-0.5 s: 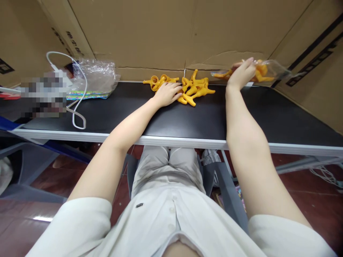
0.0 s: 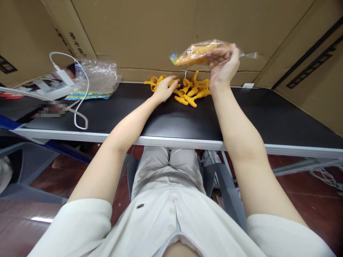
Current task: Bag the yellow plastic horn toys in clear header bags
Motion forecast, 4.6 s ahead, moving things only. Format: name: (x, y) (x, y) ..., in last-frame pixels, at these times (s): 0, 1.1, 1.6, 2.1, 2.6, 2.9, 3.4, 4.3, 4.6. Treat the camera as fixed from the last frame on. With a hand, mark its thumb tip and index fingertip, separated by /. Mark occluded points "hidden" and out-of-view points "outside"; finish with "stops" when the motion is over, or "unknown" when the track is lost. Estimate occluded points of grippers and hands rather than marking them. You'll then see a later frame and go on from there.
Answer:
clear plastic bag with colorful header: (205, 54) (177, 74) (174, 76) (174, 76) (172, 56) (165, 45) (173, 18) (190, 63) (190, 58)
bunch of yellow plastic horn toys: (201, 54) (176, 74) (174, 77) (174, 79) (175, 72) (171, 76) (168, 82) hidden hidden
left hand: (178, 78)/(179, 79) (173, 75)/(171, 75) (171, 73)/(168, 76) (168, 70)/(167, 73) (159, 35)/(161, 39) (150, 13)/(151, 23) outside (169, 71)/(169, 71) (167, 70)/(165, 68)
right hand: (233, 45)/(215, 53) (185, 75)/(185, 63) (179, 86)/(180, 71) (184, 72)/(181, 74) (180, 47)/(176, 37) (177, 52)/(186, 18) (170, 70)/(173, 61) (206, 51)/(202, 59) (207, 57)/(205, 62)

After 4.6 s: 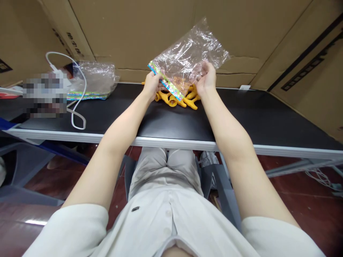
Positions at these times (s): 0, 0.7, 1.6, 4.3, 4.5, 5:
clear plastic bag with colorful header: (188, 60) (193, 55) (189, 62) (185, 65) (194, 60) (191, 43)
left hand: (164, 71)/(163, 69) (178, 78)/(174, 79) (145, 52)/(156, 64) (162, 72)/(157, 73) (178, 88)/(177, 72) (176, 80)/(185, 68)
right hand: (204, 59)/(202, 64) (203, 53)/(203, 67) (214, 59)/(212, 63) (205, 64)/(185, 70) (219, 63)/(200, 66) (216, 56)/(194, 63)

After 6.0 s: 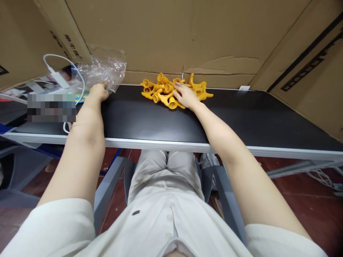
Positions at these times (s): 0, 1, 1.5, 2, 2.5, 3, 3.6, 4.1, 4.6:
clear plastic bag with colorful header: (103, 73) (102, 75) (100, 75) (98, 77) (94, 78) stops
left hand: (120, 92)/(114, 87) (120, 91)/(107, 83) (103, 78)/(95, 77) (120, 91)/(102, 89) (140, 75)/(134, 73) (167, 94)/(171, 85) (162, 90)/(166, 76) (162, 89)/(167, 77) (162, 86)/(165, 65)
right hand: (170, 92)/(169, 85) (169, 93)/(170, 86) (169, 93)/(169, 86) (169, 93)/(169, 85) (169, 94)/(169, 88) (171, 90)/(171, 85) (173, 90)/(173, 86) (176, 88)/(175, 85) (170, 89)/(172, 88)

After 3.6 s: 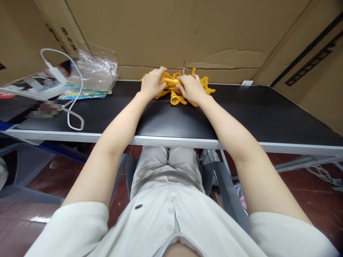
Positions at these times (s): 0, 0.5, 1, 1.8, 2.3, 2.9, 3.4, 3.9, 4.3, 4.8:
left hand: (163, 85)/(168, 71) (163, 85)/(169, 72) (163, 82)/(166, 59) unknown
right hand: (175, 85)/(174, 81) (177, 84)/(176, 81) (171, 84)/(173, 84) (173, 82)/(174, 83) (175, 80)/(174, 82) (175, 86)/(175, 84) (172, 80)/(177, 85) (182, 73)/(175, 80) (178, 88)/(176, 85) (178, 86)/(178, 84)

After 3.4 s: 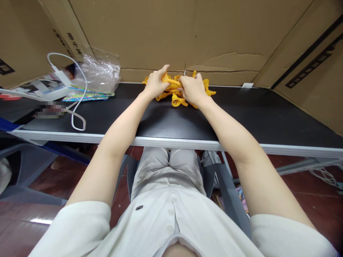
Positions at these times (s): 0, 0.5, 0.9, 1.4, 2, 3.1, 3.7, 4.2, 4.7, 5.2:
yellow plastic horn toy: (168, 80) (168, 89) (169, 89) (169, 86) (162, 81) (124, 73) (129, 87) (128, 85) stops
yellow plastic horn toy: (177, 84) (176, 85) (177, 88) (177, 86) (209, 71) (220, 85) stops
left hand: (167, 85)/(170, 66) (173, 91)/(170, 86) (171, 94)/(171, 85) (168, 91)/(170, 84) (158, 85)/(160, 80) (135, 87)/(132, 76) (134, 94)/(133, 90) unknown
right hand: (173, 82)/(178, 87) (182, 76)/(176, 82) (179, 90)/(177, 88) (179, 88)/(178, 86) (207, 69)/(205, 69) (217, 94)/(215, 91) stops

